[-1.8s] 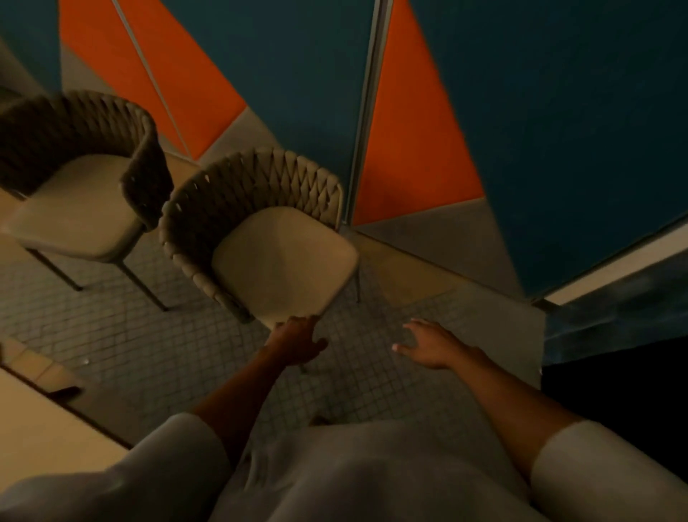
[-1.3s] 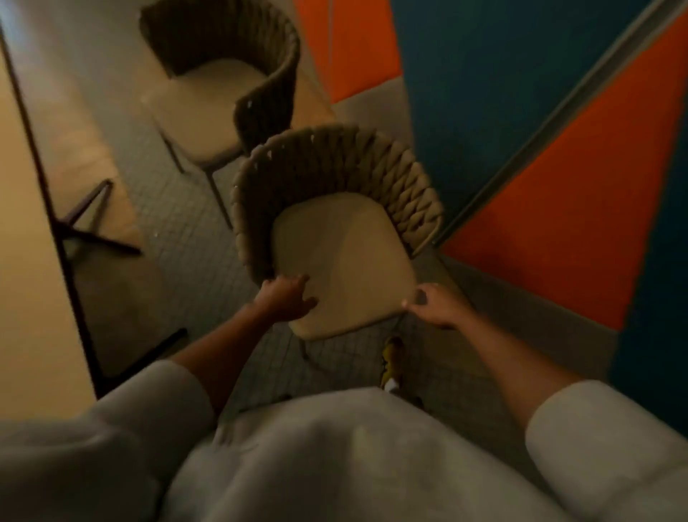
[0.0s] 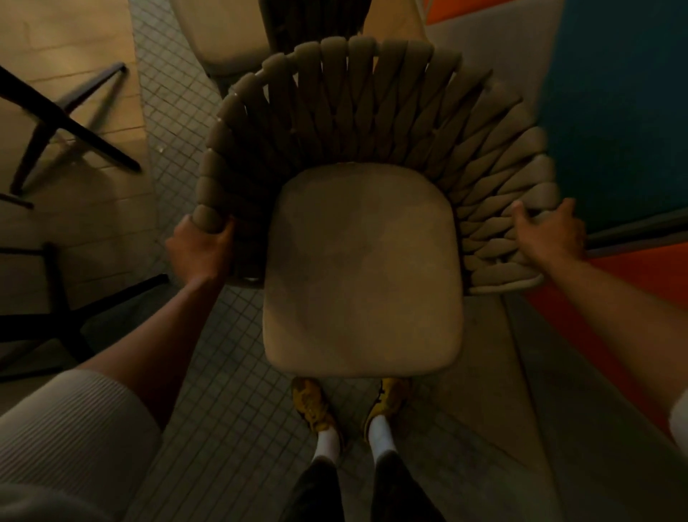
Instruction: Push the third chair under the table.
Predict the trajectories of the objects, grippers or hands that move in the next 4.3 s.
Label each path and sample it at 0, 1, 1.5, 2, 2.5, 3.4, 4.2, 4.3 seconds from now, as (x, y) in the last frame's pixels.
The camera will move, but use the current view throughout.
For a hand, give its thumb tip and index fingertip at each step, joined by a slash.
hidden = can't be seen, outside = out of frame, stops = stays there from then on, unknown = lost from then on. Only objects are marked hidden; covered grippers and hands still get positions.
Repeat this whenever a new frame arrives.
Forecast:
woven-back beige chair: (363, 237) (351, 235) (332, 240) (311, 245) (307, 248) (312, 241) (320, 240) (330, 243)
left hand: (232, 216)/(212, 219) (216, 197)/(195, 186) (189, 185)/(171, 162) (247, 267)/(223, 255) (434, 349)/(414, 321) (460, 312)/(439, 294) (472, 322)/(446, 305) (478, 330)/(454, 310)
right hand: (516, 206)/(554, 210) (501, 238)/(531, 257) (467, 272)/(490, 294) (435, 302)/(462, 320) (454, 276)/(483, 280) (409, 112)/(429, 94) (441, 132)/(460, 106) (458, 139)/(478, 117)

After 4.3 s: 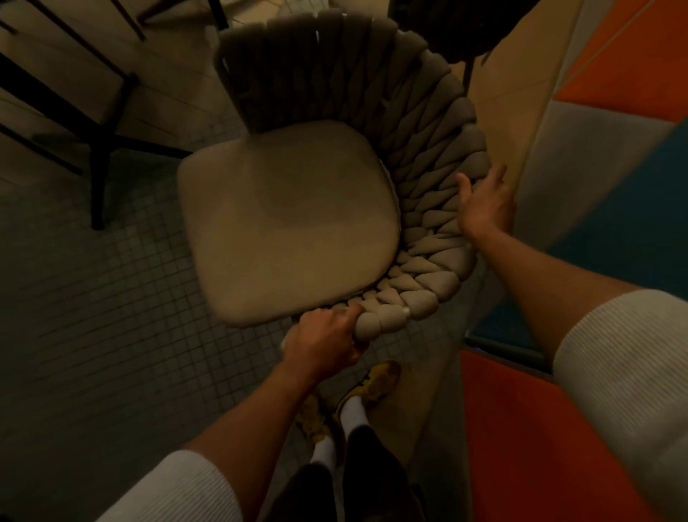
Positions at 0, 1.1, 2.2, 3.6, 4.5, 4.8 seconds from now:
woven-back beige chair: (323, 205) (320, 251) (284, 216) (300, 202) (321, 195) (318, 197)
left hand: (367, 336)/(363, 310) (277, 393)/(287, 374) (276, 375)/(262, 342) (382, 329)/(357, 316) (418, 324)/(375, 317) (397, 334)/(378, 316)
right hand: (463, 175)/(496, 170) (460, 302)/(490, 306) (404, 325)/(416, 337) (441, 261)/(428, 221) (479, 238)/(439, 212) (474, 245)/(437, 223)

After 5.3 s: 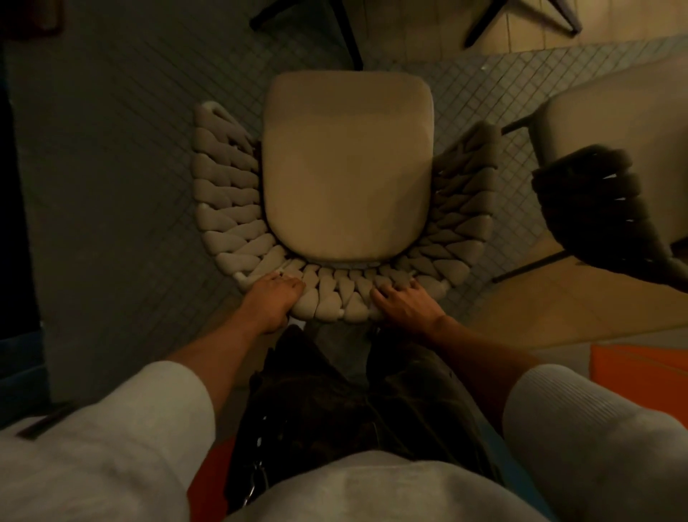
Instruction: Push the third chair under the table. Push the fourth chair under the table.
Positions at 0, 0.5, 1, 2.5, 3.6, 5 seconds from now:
woven-back beige chair: (346, 194) (350, 174) (349, 170) (346, 114) (336, 77) (327, 22)
left hand: (284, 312)/(302, 281) (298, 278)/(309, 252) (296, 270)/(310, 242) (329, 185)/(316, 171) (325, 121)/(314, 109) (302, 143)/(295, 119)
right hand: (378, 322)/(375, 290) (386, 289)/(382, 261) (388, 281)/(383, 256) (397, 202)/(399, 170) (381, 122)/(392, 108) (391, 175)/(406, 156)

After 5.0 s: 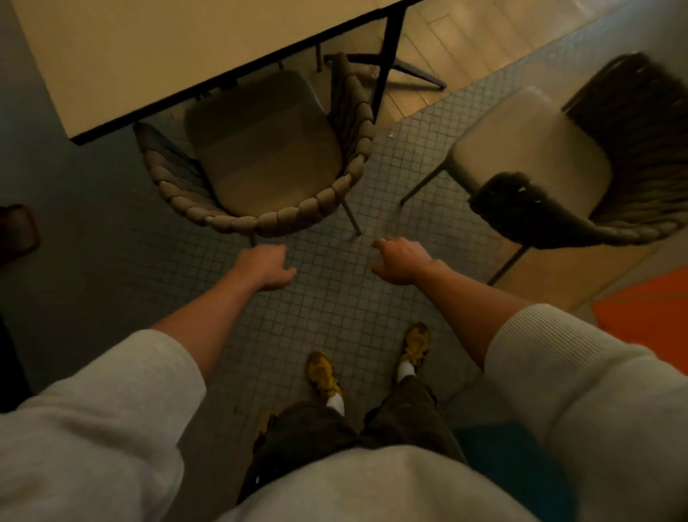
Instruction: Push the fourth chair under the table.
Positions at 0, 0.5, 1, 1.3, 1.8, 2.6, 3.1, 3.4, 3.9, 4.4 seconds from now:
woven-back beige chair: (554, 161) (554, 161) (554, 161) (554, 161) (539, 172) (517, 187) (514, 189) (503, 177) (475, 167) (473, 166)
left hand: (298, 269)/(284, 253) (396, 275)/(395, 244) (522, 267)/(520, 237) (567, 246)/(569, 215) (568, 206)/(580, 186) (545, 216)/(550, 216) (541, 209)/(554, 210) (499, 181)/(516, 186) (446, 141)/(463, 140) (494, 201)/(504, 185)
right hand: (371, 263)/(375, 243) (472, 287)/(487, 261) (606, 286)/(617, 265) (646, 271)/(660, 250) (651, 241)/(670, 219) (654, 246)/(660, 195) (642, 241)/(632, 224) (594, 232)/(587, 222) (523, 208)/(526, 203) (547, 205)/(539, 192)

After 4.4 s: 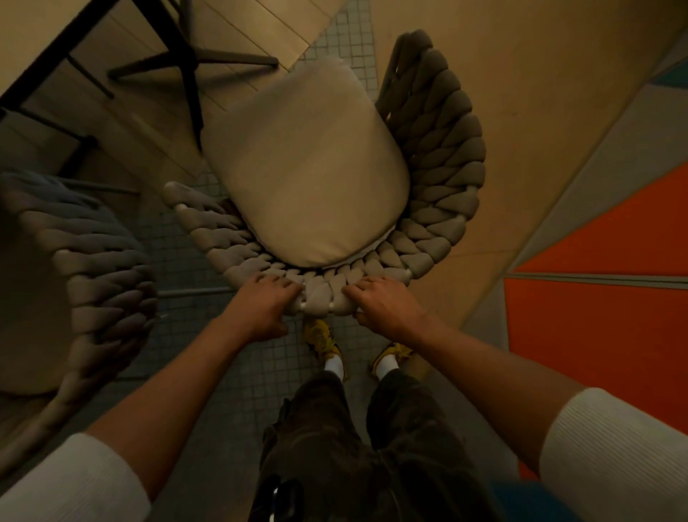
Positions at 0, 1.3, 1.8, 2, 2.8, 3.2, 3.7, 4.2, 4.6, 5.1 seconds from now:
woven-back beige chair: (325, 183) (326, 186) (323, 189) (325, 188) (321, 166) (307, 169) stops
left hand: (288, 327)/(304, 286) (350, 318)/(349, 283) (350, 317)/(348, 282) (351, 318)/(348, 281) (392, 270)/(376, 231) (385, 269)/(367, 244) (418, 234)/(382, 226) (402, 243)/(380, 231) (402, 244)/(378, 235) (399, 252)/(377, 231)
right hand: (356, 309)/(347, 286) (462, 157)/(474, 167) (459, 158)/(483, 166) (459, 158)/(482, 164) (444, 83)/(460, 91) (431, 87)/(441, 62) (458, 155)/(424, 124) (447, 177)/(423, 150) stops

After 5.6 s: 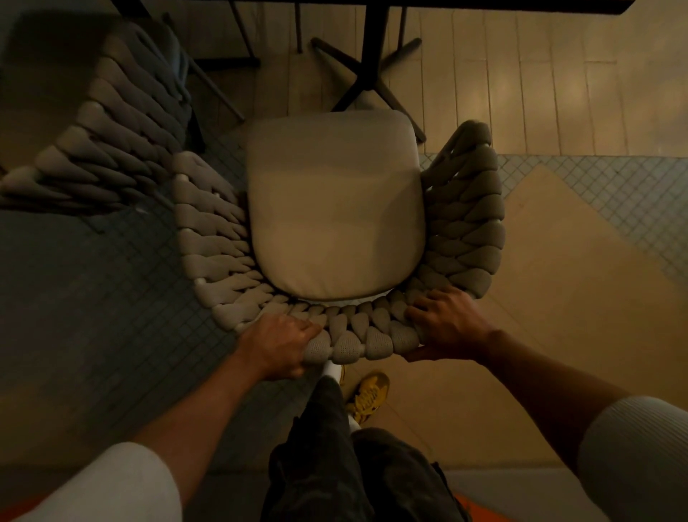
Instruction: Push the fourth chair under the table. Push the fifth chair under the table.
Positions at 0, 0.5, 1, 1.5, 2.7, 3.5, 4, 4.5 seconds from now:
woven-back beige chair: (338, 229) (339, 188) (336, 151) (330, 125) (327, 117) (296, 91) stops
left hand: (308, 367)/(318, 329) (309, 300)/(307, 277) (308, 248)/(309, 225) (293, 209)/(295, 190) (284, 212)/(277, 167) (94, 329)/(84, 322) outside outside
right hand: (403, 356)/(413, 317) (391, 297)/(407, 269) (389, 245)/(397, 220) (371, 207)/(383, 190) (375, 226)/(380, 167) (226, 234)/(232, 211) (39, 269)/(76, 232) outside/(16, 206)

